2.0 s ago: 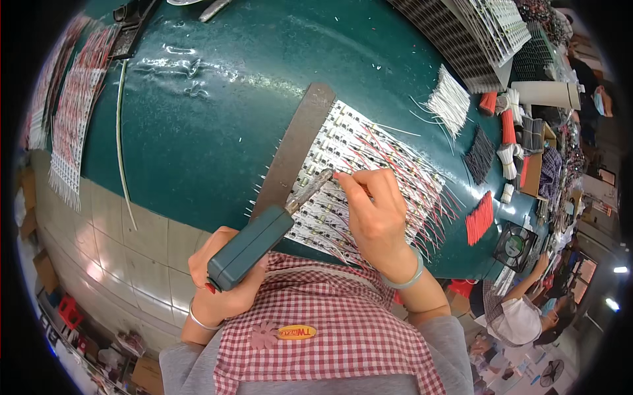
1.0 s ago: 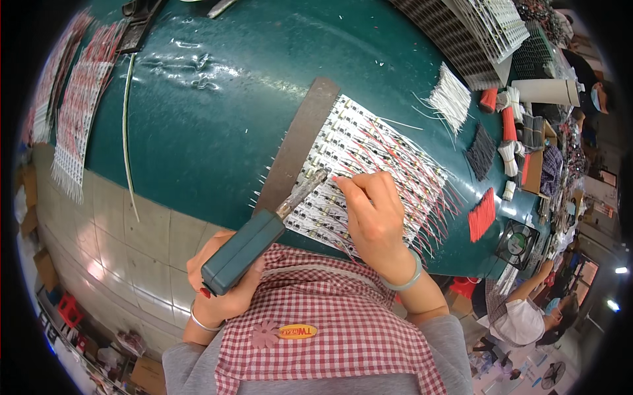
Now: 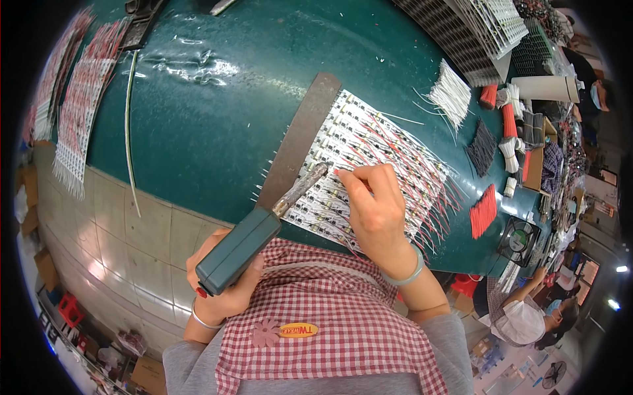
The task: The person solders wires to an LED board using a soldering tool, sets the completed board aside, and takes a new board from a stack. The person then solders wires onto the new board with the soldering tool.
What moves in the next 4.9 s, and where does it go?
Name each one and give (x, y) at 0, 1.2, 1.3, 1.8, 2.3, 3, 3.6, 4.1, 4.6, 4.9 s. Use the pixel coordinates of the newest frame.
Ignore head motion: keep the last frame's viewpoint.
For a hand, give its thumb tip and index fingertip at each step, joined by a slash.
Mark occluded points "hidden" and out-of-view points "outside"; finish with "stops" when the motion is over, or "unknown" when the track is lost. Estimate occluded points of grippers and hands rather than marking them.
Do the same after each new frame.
dark green soldering gun: (243, 245) (251, 250) (246, 253) (243, 255) (247, 259) (235, 265) (242, 268) (229, 273) (240, 270) (241, 270)
left hand: (257, 259)/(250, 241) (258, 265)/(252, 251) (258, 266)/(252, 253) (253, 271)/(246, 257) (254, 272)/(247, 257) (249, 279)/(242, 264) (251, 279)/(245, 266) (246, 286)/(238, 272) (250, 283)/(243, 270) (252, 282)/(243, 271)
right hand: (351, 189)/(346, 173) (345, 201)/(339, 184) (346, 201)/(339, 184) (346, 204)/(340, 189) (339, 207)/(333, 196) (338, 208)/(333, 198) (332, 216)/(327, 205) (334, 219)/(328, 206) (333, 218)/(322, 206) (328, 225)/(323, 207)

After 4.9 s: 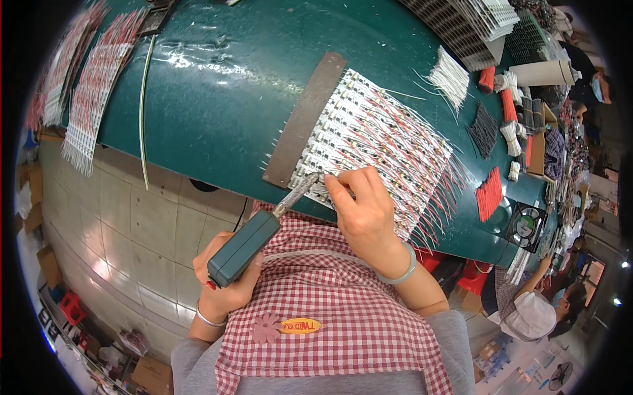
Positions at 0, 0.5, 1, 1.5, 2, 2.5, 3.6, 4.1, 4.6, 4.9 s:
dark green soldering gun: (247, 244) (238, 247) (168, 219) (193, 229) (205, 236) (236, 252) (236, 257) (238, 260) (244, 261) (236, 265)
small bunch of red wires: hidden hidden (490, 194) (490, 195) (488, 205) (323, 190) (324, 188) (316, 197) stops
left hand: (258, 257)/(249, 244) (254, 262)/(246, 244) (195, 233)/(179, 210) (215, 244)/(197, 228) (230, 252)/(215, 233) (249, 267)/(240, 248) (250, 270)/(244, 256) (249, 273)/(242, 261) stops
right hand: (337, 198)/(332, 178) (340, 199)/(333, 178) (487, 199)/(490, 194) (486, 197)/(489, 196) (478, 195)/(482, 186) (335, 196)/(328, 189) (332, 199)/(330, 189) (329, 207)/(324, 199) stops

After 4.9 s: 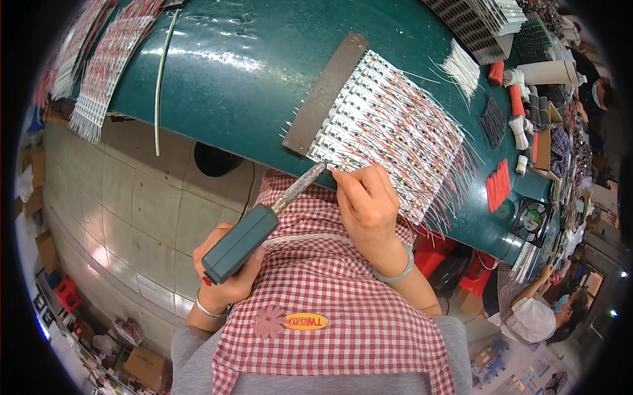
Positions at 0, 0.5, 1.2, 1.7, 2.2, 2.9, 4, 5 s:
dark green soldering gun: (244, 239) (213, 214) (263, 139) (308, 135) (216, 161) (185, 260) (267, 142) (194, 102)
white LED board with red and white wires: (387, 134) (387, 134) (379, 134) (386, 146) (406, 16) (111, 62) stops
white LED board with white wires: (500, 12) (500, 12) (500, 12) (500, 12) (500, 12) (500, 12) outside (398, 126)
flat brown metal bar: (324, 94) (324, 94) (324, 94) (324, 94) (324, 94) (324, 94) (324, 94) (286, 71)
left hand: (258, 251)/(252, 238) (241, 229)/(227, 210) (284, 154)/(262, 138) (307, 156)/(286, 135) (230, 159)/(204, 152) (195, 247)/(184, 245) (275, 149)/(255, 134) (243, 118)/(215, 97)
right hand: (343, 182)/(339, 172) (397, 199)/(397, 192) (410, 89)/(416, 66) (396, 100)/(414, 90) unknown

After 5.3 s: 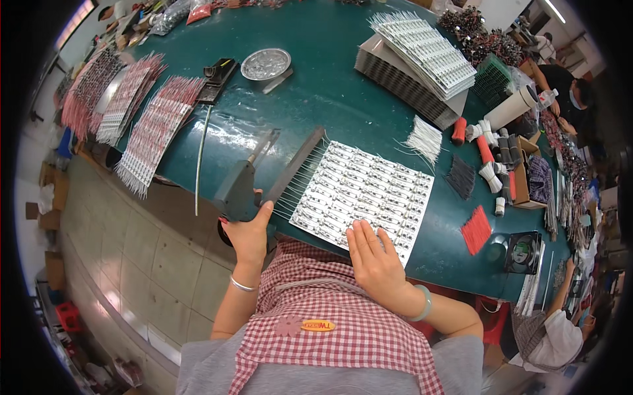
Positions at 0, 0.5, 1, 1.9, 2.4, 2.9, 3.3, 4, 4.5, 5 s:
dark green soldering gun: (240, 190) (257, 208) (241, 205) (80, 243) (217, 199) (277, 194) (275, 196) (271, 198) (271, 203) (317, 179)
white LED board with white wires: (363, 197) (351, 198) (343, 194) (346, 199) stops
small bunch of white wires: hidden hidden hidden hidden (417, 148) (415, 143) (421, 146) (417, 158) (407, 169) (374, 190)
left hand: (270, 204)/(251, 186) (264, 216)/(251, 203) (264, 210)/(258, 204) (101, 212)/(80, 206) (238, 225)/(220, 200) (301, 213)/(287, 193) (300, 214)/(285, 193) (301, 217)/(285, 195) (302, 225)/(288, 202) (346, 203)/(330, 179)
right hand: (359, 255)/(355, 232) (348, 260)/(350, 229) (345, 235)/(353, 197) (317, 123)/(315, 121) (420, 157)/(422, 145) (423, 152)/(422, 146) (429, 151)/(427, 143) (438, 153)/(429, 148) (422, 161)/(421, 161) (391, 193)/(386, 183)

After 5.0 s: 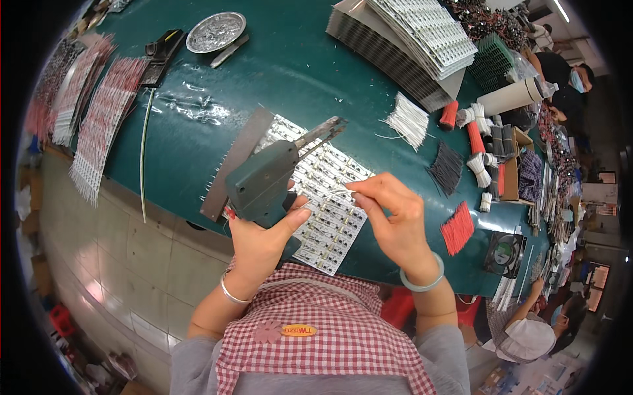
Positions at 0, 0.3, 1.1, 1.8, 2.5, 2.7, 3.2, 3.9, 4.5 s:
dark green soldering gun: (267, 180) (252, 186) (314, 200) (289, 196) (185, 229) (187, 224) (165, 242) (208, 197) (248, 203)
white LED board with white wires: (312, 193) (312, 193) (312, 193) (312, 193) (299, 192) (299, 189) (284, 182) stops
flat brown metal bar: (233, 162) (233, 162) (233, 162) (233, 162) (233, 163) (230, 159) (223, 143) stops
small bunch of white wires: (338, 194) (325, 214) (331, 222) (351, 242) (367, 259) (363, 257) (409, 201) (385, 182) (364, 166)
left hand: (303, 210)/(283, 179) (296, 212)/(276, 183) (323, 226)/(318, 214) (304, 224)/(291, 199) (217, 235)/(200, 219) (219, 231)/(203, 215) (203, 240)/(176, 224) (244, 216)/(237, 193) (276, 228)/(260, 197)
right hand: (361, 197)/(354, 185) (350, 218)/(341, 208) (348, 231)/(338, 221) (405, 165)/(408, 163) (370, 244)/(359, 245) (367, 243)/(355, 245) (416, 210)/(413, 205) (377, 181)/(379, 173) (371, 176)/(371, 165)

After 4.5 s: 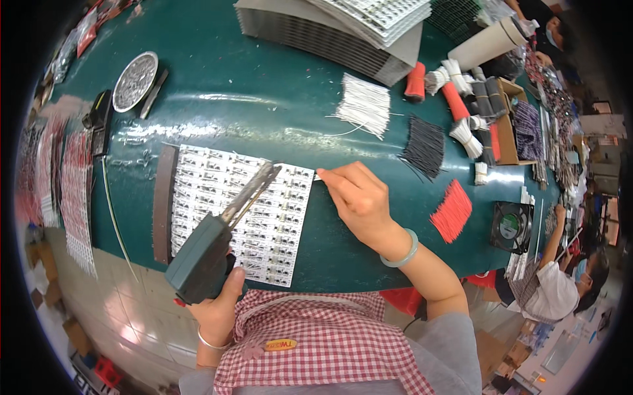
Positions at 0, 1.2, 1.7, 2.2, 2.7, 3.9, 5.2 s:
dark green soldering gun: (205, 254) (253, 249) (245, 255) (245, 260) (246, 262) (237, 273) (235, 282)
small bunch of white wires: (318, 177) (317, 177) (317, 177) (315, 185) (312, 190) (313, 196) (311, 200)
left hand: (238, 271)/(215, 244) (268, 259)/(260, 249) (264, 264)/(252, 249) (261, 269)/(253, 255) (262, 271)/(255, 259) (255, 281)/(245, 266) (254, 289)/(245, 275)
right hand: (331, 184)/(325, 174) (330, 190)/(324, 176) (331, 190)/(325, 176) (331, 197)/(324, 181) (330, 201)/(322, 185) (329, 208)/(322, 191) (327, 211)/(318, 198)

